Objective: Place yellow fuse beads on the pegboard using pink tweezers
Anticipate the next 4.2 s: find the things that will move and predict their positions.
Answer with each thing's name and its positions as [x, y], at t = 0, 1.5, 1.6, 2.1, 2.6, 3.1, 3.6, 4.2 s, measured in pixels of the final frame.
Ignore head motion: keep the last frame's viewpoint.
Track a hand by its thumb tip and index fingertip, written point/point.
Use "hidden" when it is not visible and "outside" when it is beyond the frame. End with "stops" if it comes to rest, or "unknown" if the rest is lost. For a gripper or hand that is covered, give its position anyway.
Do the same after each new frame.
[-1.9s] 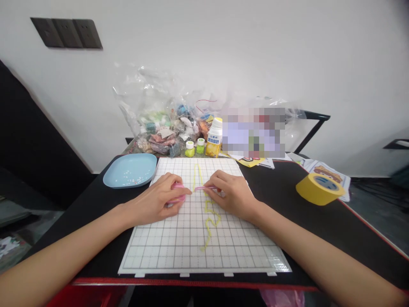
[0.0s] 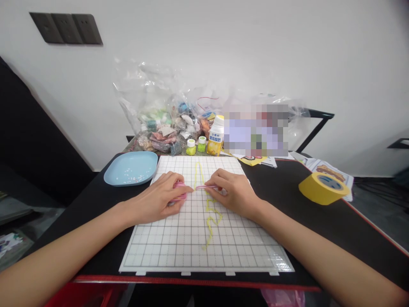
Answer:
pink tweezers: [208, 187] [209, 183] [212, 179] [218, 181] [216, 180] [195, 188] [192, 192] [207, 185]
left hand: [182, 199]/[194, 194] [182, 199]/[193, 194] [182, 199]/[194, 194] [179, 197]/[192, 192] [174, 196]/[191, 182] [182, 213]/[180, 173] [182, 210]/[183, 169] [179, 198]/[192, 190]
right hand: [207, 188]/[208, 187] [208, 183]/[208, 183] [212, 180]/[211, 180] [214, 180]/[217, 183] [213, 180]/[213, 182] [208, 189]/[197, 184] [208, 195]/[193, 189] [211, 185]/[206, 184]

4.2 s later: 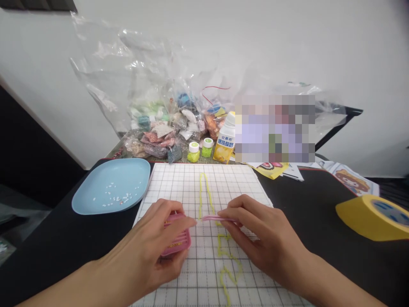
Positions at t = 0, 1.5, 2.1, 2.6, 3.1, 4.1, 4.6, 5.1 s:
pink ridged bead tray: [175, 235] [177, 238] [183, 244] [185, 248] [185, 248] [176, 231] stops
pink tweezers: [220, 219] [221, 214] [212, 223] [201, 229] [203, 229] [215, 220] [221, 215] [228, 214]
left hand: [179, 239]/[199, 227] [177, 242]/[198, 214] [183, 266]/[188, 211] [185, 270]/[188, 205] [181, 261]/[189, 206] [177, 239]/[205, 231] [177, 237]/[198, 233] [178, 239]/[191, 240]
right hand: [227, 221]/[218, 217] [227, 216]/[219, 211] [225, 228]/[212, 220] [225, 232]/[202, 225] [227, 233]/[205, 224] [226, 221]/[214, 217] [228, 217]/[219, 213] [228, 214]/[229, 217]

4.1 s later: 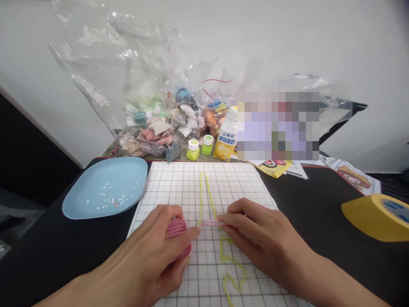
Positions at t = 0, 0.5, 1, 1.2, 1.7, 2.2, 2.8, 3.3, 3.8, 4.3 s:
pink ridged bead tray: [176, 237] [176, 237] [176, 239] [176, 242] [184, 251] [185, 253] [173, 231] stops
pink tweezers: [217, 223] [223, 219] [231, 217] [232, 218] [203, 237] [201, 239] [218, 224] [217, 225] [222, 220] [238, 218]
left hand: [176, 245]/[206, 236] [176, 243]/[199, 238] [177, 245]/[192, 246] [179, 248]/[198, 232] [194, 274]/[190, 213] [191, 279]/[190, 213] [175, 238]/[204, 236] [180, 237]/[207, 235] [178, 236]/[206, 232] [175, 238]/[197, 218]
right hand: [229, 225]/[216, 220] [231, 221]/[221, 216] [231, 217]/[232, 220] [231, 217]/[232, 220] [228, 238]/[206, 232] [225, 244]/[203, 237] [232, 227]/[219, 222] [228, 227]/[218, 223] [232, 222]/[220, 218] [232, 215]/[241, 223]

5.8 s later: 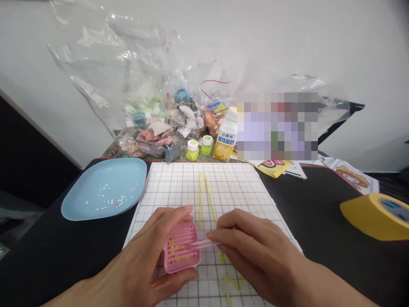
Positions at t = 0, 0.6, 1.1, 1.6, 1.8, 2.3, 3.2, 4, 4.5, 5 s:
pink ridged bead tray: [182, 247] [176, 231] [175, 229] [176, 229] [175, 229] [176, 236] [177, 241] [173, 228] stops
pink tweezers: [205, 243] [225, 223] [216, 225] [214, 224] [214, 223] [210, 230] [203, 235] [214, 224] [216, 222] [212, 223]
left hand: [188, 261]/[189, 212] [177, 238]/[202, 235] [177, 238]/[202, 238] [177, 236]/[203, 236] [178, 239]/[205, 235] [181, 243]/[188, 208] [179, 247]/[190, 209] [176, 234]/[199, 234] stops
right hand: [228, 245]/[209, 241] [235, 224]/[226, 222] [225, 226]/[218, 223] [226, 227]/[217, 223] [225, 226]/[216, 222] [224, 234]/[211, 226] [225, 236]/[205, 231] [223, 226]/[214, 223] stops

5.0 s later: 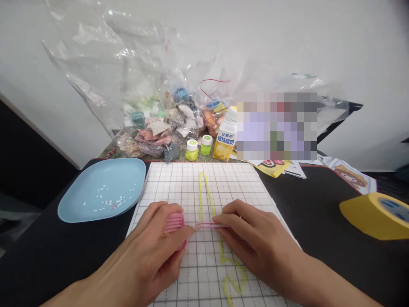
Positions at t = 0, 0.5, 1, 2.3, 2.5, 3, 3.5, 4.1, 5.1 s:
pink ridged bead tray: [173, 229] [173, 229] [172, 230] [172, 228] [172, 229] [175, 236] [177, 236] [178, 240] [174, 226]
pink tweezers: [212, 224] [212, 224] [212, 224] [234, 205] [235, 205] [235, 209] [233, 211] [235, 221] [260, 179]
left hand: [177, 236]/[199, 236] [176, 237]/[199, 236] [177, 235]/[200, 235] [175, 235]/[198, 237] [174, 238]/[197, 235] [185, 247]/[188, 209] [182, 250]/[187, 207] [185, 255]/[186, 206] [184, 234]/[175, 195]
right hand: [223, 227]/[213, 223] [223, 226]/[212, 221] [222, 227]/[213, 224] [241, 207]/[235, 203] [242, 207]/[236, 204] [241, 211]/[234, 207] [246, 216]/[235, 209] [246, 220]/[238, 217] [263, 178]/[252, 197]

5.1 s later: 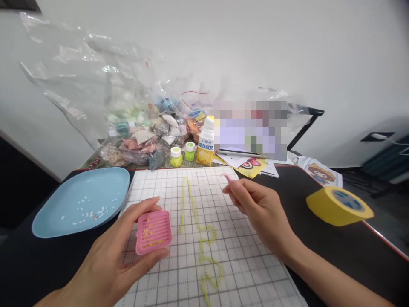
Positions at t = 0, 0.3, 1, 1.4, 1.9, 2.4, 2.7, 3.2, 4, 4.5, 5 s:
pink ridged bead tray: [154, 232] [154, 231] [155, 236] [159, 245] [157, 249] [156, 248] [151, 236] [150, 231] stops
pink tweezers: [231, 182] [220, 194] [211, 204] [190, 235] [179, 244] [181, 238] [198, 223] [204, 217] [190, 228] [190, 229] [196, 219]
left hand: [164, 239]/[156, 202] [164, 240]/[156, 202] [164, 246]/[160, 207] [171, 263]/[161, 209] [174, 270]/[161, 214] [167, 262]/[159, 211] [156, 246]/[172, 220] [151, 244]/[174, 233] [149, 247]/[169, 245] [149, 247]/[178, 235] [146, 246]/[175, 235]
right hand: [231, 181]/[226, 199] [219, 197]/[222, 205] [212, 207]/[211, 215] [202, 239]/[187, 233] [196, 245]/[178, 238] [200, 238]/[183, 235] [209, 225]/[198, 223] [210, 217]/[203, 218] [201, 228]/[192, 227] [200, 229]/[192, 228] [203, 221]/[194, 216]

